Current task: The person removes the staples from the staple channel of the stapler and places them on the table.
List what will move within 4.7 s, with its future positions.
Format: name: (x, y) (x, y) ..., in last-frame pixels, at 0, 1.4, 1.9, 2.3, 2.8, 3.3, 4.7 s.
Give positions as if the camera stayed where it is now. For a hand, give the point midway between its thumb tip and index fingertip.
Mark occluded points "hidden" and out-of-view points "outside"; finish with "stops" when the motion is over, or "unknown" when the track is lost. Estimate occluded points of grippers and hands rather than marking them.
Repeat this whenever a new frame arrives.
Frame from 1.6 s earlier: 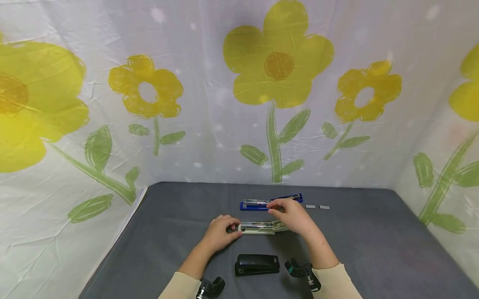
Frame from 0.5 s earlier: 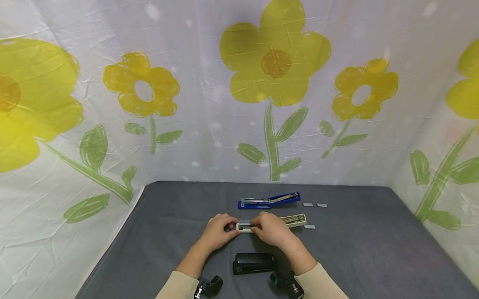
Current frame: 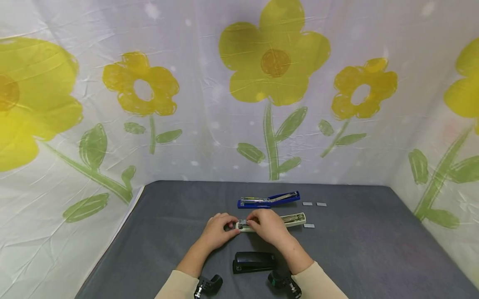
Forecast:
silver staple strip: (243, 223) (244, 222) (244, 221) (245, 222) (250, 215) (264, 209) (323, 218)
right hand: (243, 221) (244, 219) (244, 219) (245, 218) (248, 212) (262, 206) (322, 215)

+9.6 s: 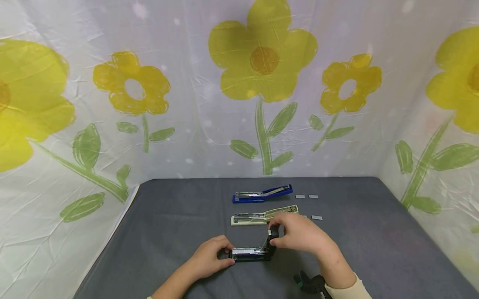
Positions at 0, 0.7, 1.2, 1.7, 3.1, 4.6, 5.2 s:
silver staple strip: (249, 251) (249, 251) (249, 251) (249, 251) (249, 250) (252, 244) (273, 233)
right hand: (265, 235) (295, 243) (292, 245) (267, 239) (249, 254) (250, 244) (272, 235)

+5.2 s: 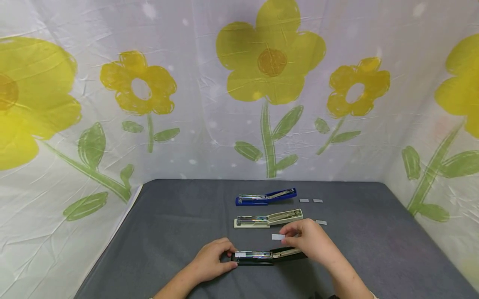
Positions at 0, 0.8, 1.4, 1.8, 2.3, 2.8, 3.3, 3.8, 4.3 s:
silver staple strip: (278, 237) (309, 235) (321, 245) (316, 255) stops
right hand: (276, 239) (306, 237) (320, 246) (314, 254) (313, 251) (290, 228) (246, 255) (239, 259) (235, 250)

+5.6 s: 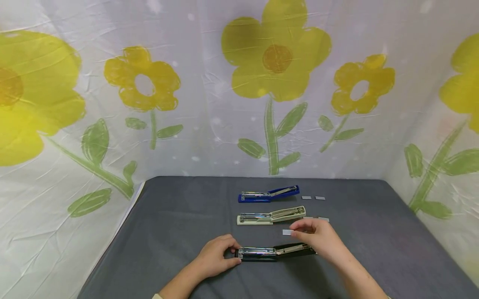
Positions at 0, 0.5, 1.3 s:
silver staple strip: (287, 232) (326, 241) (332, 253)
right hand: (285, 231) (322, 240) (329, 250)

